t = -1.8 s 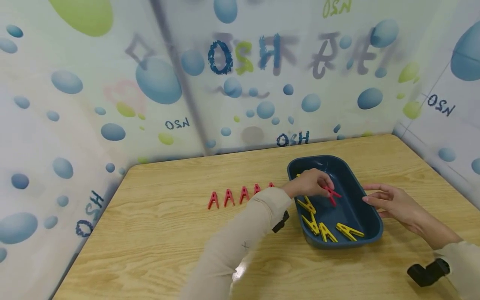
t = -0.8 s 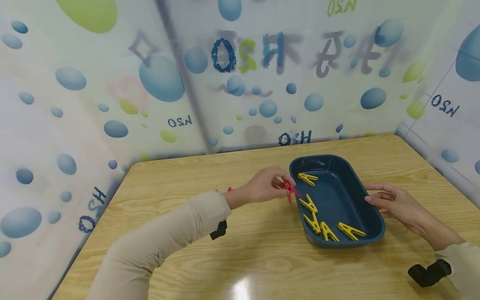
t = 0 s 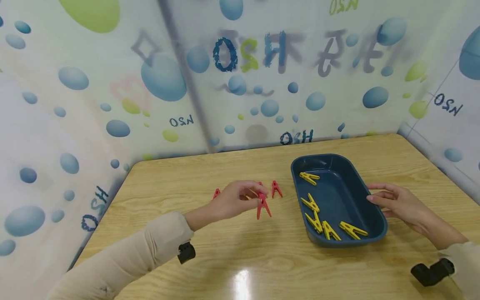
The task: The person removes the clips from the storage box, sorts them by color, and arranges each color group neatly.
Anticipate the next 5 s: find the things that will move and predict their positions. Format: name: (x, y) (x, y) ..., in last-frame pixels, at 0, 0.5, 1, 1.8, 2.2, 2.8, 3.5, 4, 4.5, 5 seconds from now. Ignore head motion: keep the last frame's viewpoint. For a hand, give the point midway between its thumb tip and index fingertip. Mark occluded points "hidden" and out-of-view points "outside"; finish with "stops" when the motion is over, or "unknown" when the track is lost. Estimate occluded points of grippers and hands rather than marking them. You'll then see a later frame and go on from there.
red clip: (263, 205) (230, 195) (209, 191) (199, 190) (202, 196) stops
left hand: (261, 198) (227, 186) (206, 182) (196, 182) (199, 188) (199, 190) (199, 192) (198, 185) (226, 175) (284, 185)

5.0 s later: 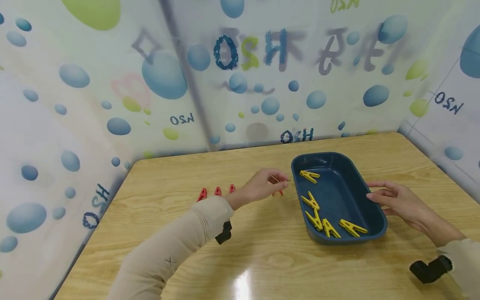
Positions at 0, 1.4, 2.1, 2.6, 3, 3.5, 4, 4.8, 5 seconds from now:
yellow clip: (352, 227) (352, 227) (354, 228) (353, 228) (349, 225) (339, 216) (330, 207) (280, 201) (278, 206)
left hand: (285, 184) (352, 218) (350, 226) (349, 229) (347, 226) (335, 215) (326, 207) (277, 199) (274, 201)

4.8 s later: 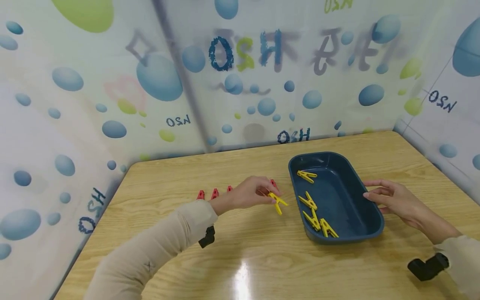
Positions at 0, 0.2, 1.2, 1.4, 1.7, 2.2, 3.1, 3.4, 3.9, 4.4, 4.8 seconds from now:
yellow clip: (277, 202) (275, 207) (279, 210) (281, 211) (281, 212) (280, 214) (281, 217) (281, 217) (281, 217) hidden hidden
left hand: (274, 200) (271, 202) (276, 204) (277, 205) (276, 205) (276, 209) (288, 194) (309, 201) (329, 222) (332, 224) (330, 227)

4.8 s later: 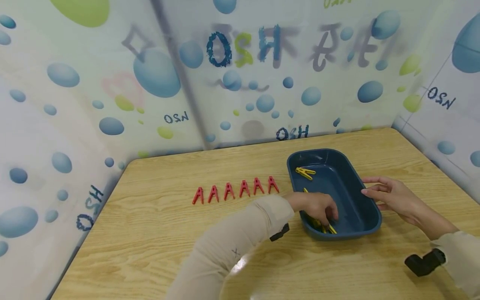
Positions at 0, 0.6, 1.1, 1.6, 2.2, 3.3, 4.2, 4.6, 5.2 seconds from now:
yellow clip: (329, 227) (331, 225) (335, 218) (335, 217) (337, 216) (337, 207) (288, 189) (266, 201) (258, 210)
left hand: (328, 224) (328, 226) (333, 215) (331, 214) (333, 215) (334, 205) (286, 183) (264, 194) (254, 202)

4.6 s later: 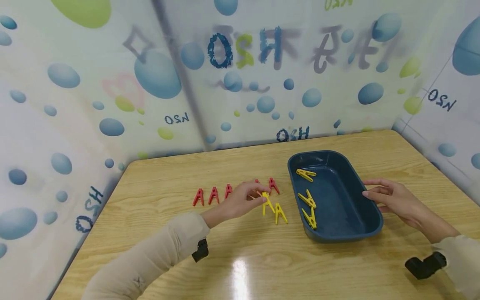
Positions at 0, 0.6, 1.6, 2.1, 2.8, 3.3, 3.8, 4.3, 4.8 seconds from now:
yellow clip: (267, 203) (259, 212) (263, 218) stops
left hand: (265, 196) (255, 204) (258, 211) (265, 200) (305, 174) (320, 170) (322, 172) (322, 177) (320, 178)

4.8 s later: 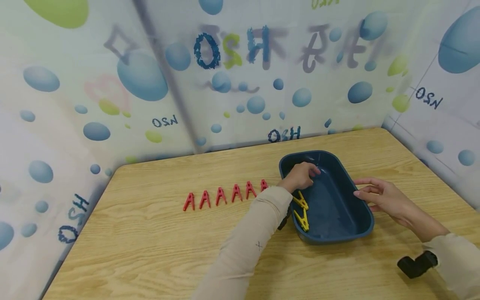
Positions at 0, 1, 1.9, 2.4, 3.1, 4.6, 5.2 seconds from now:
yellow clip: hidden (310, 183) (313, 185) (316, 185) (315, 187) (233, 222) (237, 224)
left hand: (312, 178) (308, 178) (311, 182) (316, 182) (315, 181) (231, 215) (236, 216)

